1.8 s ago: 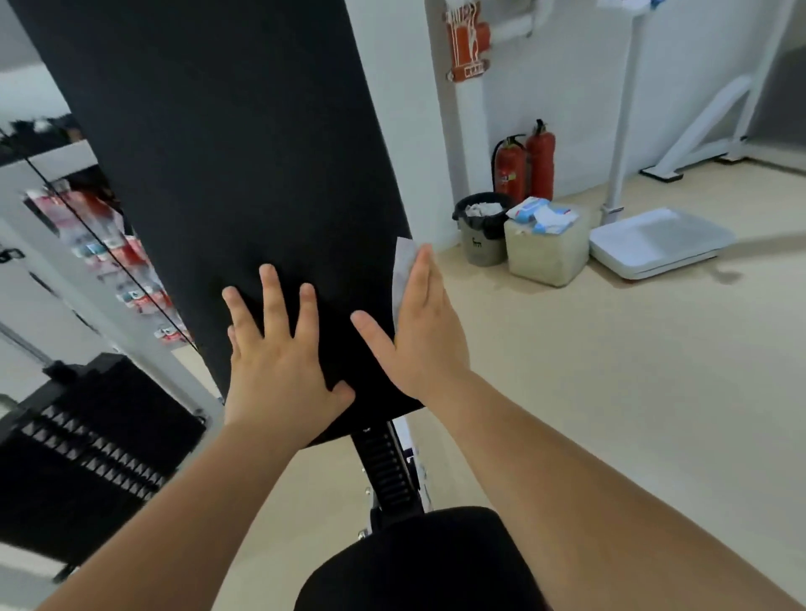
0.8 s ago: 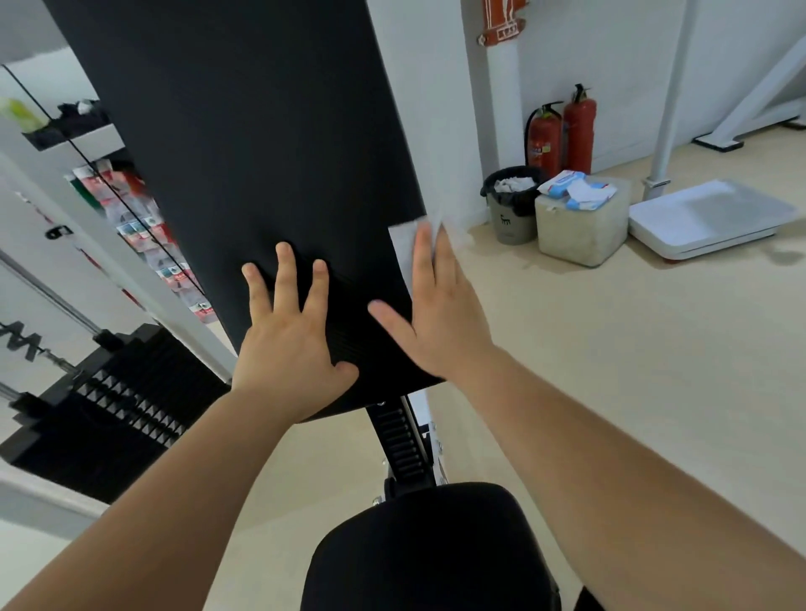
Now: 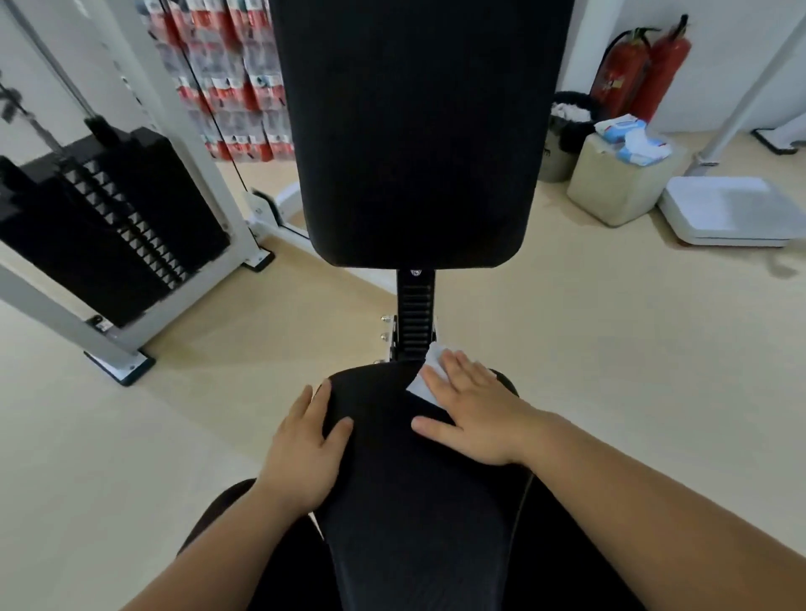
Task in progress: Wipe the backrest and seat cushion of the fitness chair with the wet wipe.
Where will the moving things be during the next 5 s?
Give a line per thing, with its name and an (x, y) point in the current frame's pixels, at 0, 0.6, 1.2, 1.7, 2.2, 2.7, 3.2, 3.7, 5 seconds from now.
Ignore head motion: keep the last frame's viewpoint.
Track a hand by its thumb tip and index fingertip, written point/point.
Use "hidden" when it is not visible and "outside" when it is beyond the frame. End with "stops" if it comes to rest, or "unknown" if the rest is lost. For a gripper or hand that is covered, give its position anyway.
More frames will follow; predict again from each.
white wet wipe: (431, 377) (471, 373) (445, 372) (428, 375) (412, 383) (406, 390) (396, 520) (417, 582) (505, 409)
left hand: (346, 412)/(319, 372) (339, 413)/(324, 377) (333, 410)/(325, 377) (289, 434)/(310, 404) (266, 427)/(308, 407) (275, 410)/(305, 393) (318, 426)/(300, 409) (323, 500)/(291, 458) (365, 473)/(355, 463)
right hand: (415, 422)/(425, 363) (450, 407)/(470, 358) (414, 399)/(449, 349) (387, 419)/(409, 370) (377, 439)/(398, 372) (375, 459)/(383, 384) outside/(376, 531) outside (480, 398)/(509, 395)

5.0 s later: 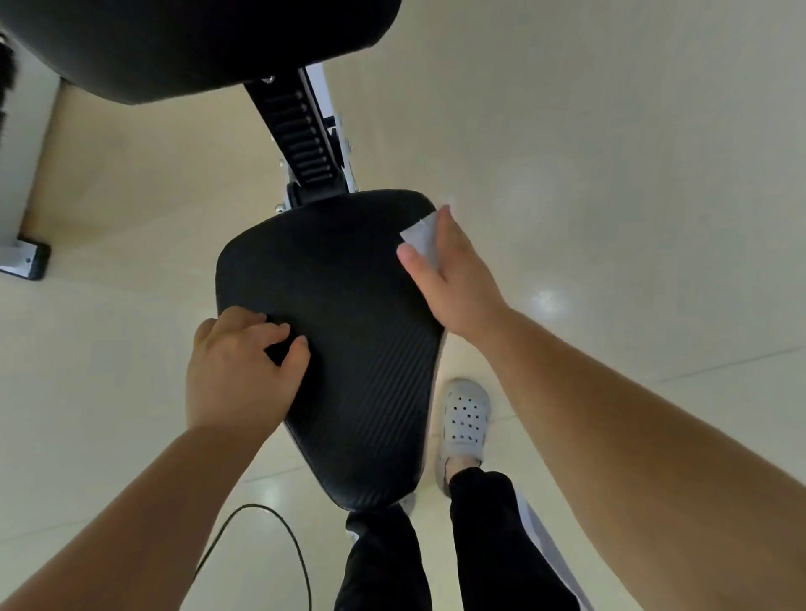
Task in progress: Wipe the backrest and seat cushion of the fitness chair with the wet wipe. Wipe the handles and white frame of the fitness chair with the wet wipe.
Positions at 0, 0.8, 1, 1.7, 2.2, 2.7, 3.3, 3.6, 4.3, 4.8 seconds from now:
white wet wipe: (424, 239) (418, 345) (393, 436) (215, 290) (210, 327) (240, 360) (369, 269) (295, 282) hidden hidden
left hand: (293, 344)/(282, 335) (284, 364)/(277, 327) (271, 412)/(273, 373) (314, 532)/(294, 444) (330, 585)/(309, 495) (249, 496)/(250, 428) (251, 436)/(274, 392) (243, 446)/(248, 449) unknown
right hand: (391, 243)/(432, 215) (357, 425)/(416, 333) (333, 562)/(386, 450) (178, 389)/(209, 325) (224, 432)/(261, 366) (258, 442)/(254, 390) (355, 351)/(355, 270) (260, 363)/(277, 278) unknown

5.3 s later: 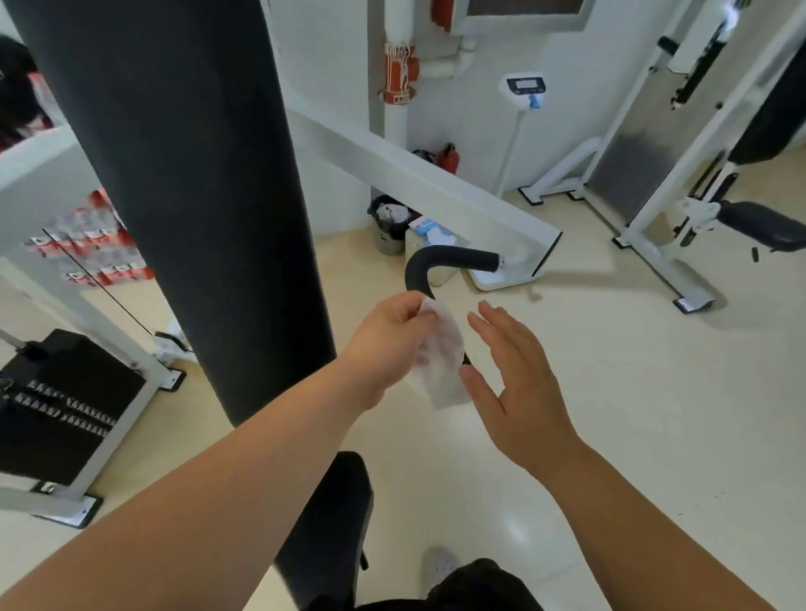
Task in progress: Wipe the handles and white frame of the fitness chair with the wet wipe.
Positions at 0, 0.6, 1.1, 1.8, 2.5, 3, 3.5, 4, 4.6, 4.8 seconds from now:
white wet wipe: (438, 355) (439, 324) (421, 308) (415, 278) (461, 260) (437, 260) (425, 268) (454, 251) (419, 286) (434, 275)
left hand: (430, 312)/(448, 323) (416, 313)/(398, 299) (440, 351)/(412, 359) (468, 385)/(450, 415) (453, 328)/(424, 310) (445, 331)/(428, 321) (448, 327)/(433, 312) (448, 330)/(402, 302) (458, 353)/(443, 345) (438, 376)/(439, 370)
right hand: (467, 363)/(471, 316) (452, 288)/(441, 282) (447, 382)/(406, 342) (419, 306)/(393, 262) (463, 298)/(454, 240) (420, 299)/(399, 243) (428, 295)/(404, 246) (468, 290)/(449, 237) (419, 305)/(391, 288) (435, 352)/(398, 313)

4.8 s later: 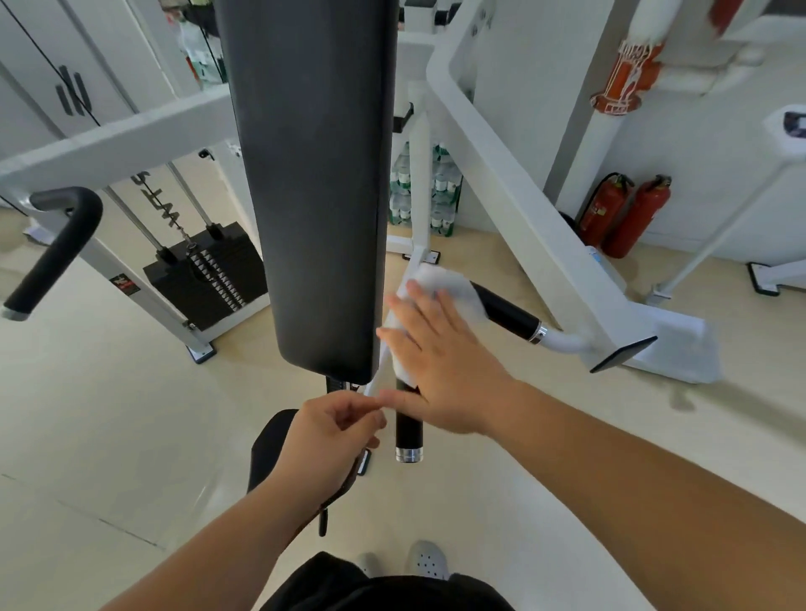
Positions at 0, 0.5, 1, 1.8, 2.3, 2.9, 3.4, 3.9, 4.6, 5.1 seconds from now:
white wet wipe: (435, 309) (417, 308) (407, 315) (612, 320) (605, 288) (566, 245) (635, 293) (655, 282) (639, 276) (578, 227)
left hand: (378, 414)/(383, 408) (325, 380)/(356, 380) (346, 375)/(377, 374) (567, 329)/(530, 300) (552, 314)/(522, 287) (536, 303)/(517, 302) (598, 299)/(586, 287) (582, 300)/(579, 276) (602, 250)/(585, 244) (541, 224)/(530, 218)
right hand: (374, 388)/(383, 328) (346, 355)/(386, 295) (361, 375)/(378, 320) (638, 382)/(582, 314) (608, 360)/(582, 273) (575, 277)/(543, 226) (679, 329)/(602, 274) (702, 322)/(619, 279) (678, 313)/(607, 269) (604, 232)/(539, 218)

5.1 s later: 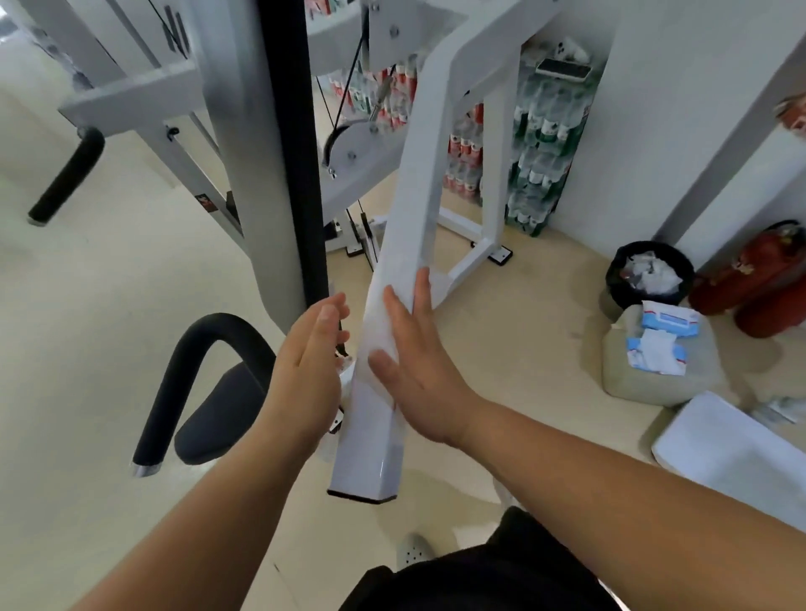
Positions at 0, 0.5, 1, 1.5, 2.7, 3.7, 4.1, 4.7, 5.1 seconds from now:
white wet wipe: (390, 321) (417, 147) (432, 109) (456, 95) (428, 213) (354, 310) (349, 278) (340, 323) (376, 203)
left hand: (319, 304)/(345, 289) (371, 293)/(398, 290) (435, 181)/(399, 171) (428, 141)/(399, 148) (385, 209)/(389, 197) (294, 411)/(307, 376) (292, 408)/(311, 380) (290, 408)/(313, 384) (318, 320)/(337, 328)
right hand: (360, 348)/(387, 288) (409, 177)/(399, 149) (417, 122)/(416, 102) (444, 81)/(445, 87) (422, 237)/(433, 194) (375, 422)/(357, 344) (365, 354)/(380, 305) (364, 438)/(364, 365) (388, 265)/(391, 236)

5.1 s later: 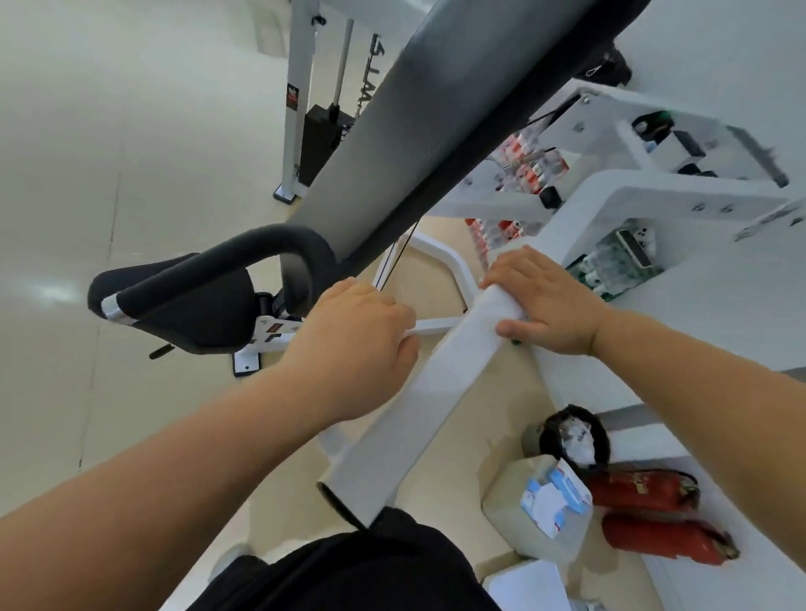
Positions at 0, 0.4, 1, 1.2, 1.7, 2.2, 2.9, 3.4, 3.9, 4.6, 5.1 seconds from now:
white wet wipe: (510, 258) (559, 220) (605, 185) (578, 213) (591, 200) (663, 168) (708, 163) (684, 177) (634, 203) (688, 204) (716, 209)
left hand: (418, 325)/(406, 335) (519, 282)/(496, 274) (560, 255)/(539, 224) (553, 234)/(544, 212) (581, 230)/(563, 203) (622, 206)/(610, 161) (630, 206)/(606, 160) (625, 168)/(615, 152) (613, 169)/(613, 161) (644, 162)/(630, 164) (643, 187)/(617, 174)
right hand: (487, 318)/(487, 288) (555, 250)/(535, 223) (597, 200)/(581, 175) (574, 241)/(566, 207) (591, 214)/(573, 182) (662, 182)/(644, 158) (689, 185)/(670, 160) (640, 203)/(668, 176) (606, 199)/(621, 204) (667, 176)/(678, 201) (699, 186)/(693, 207)

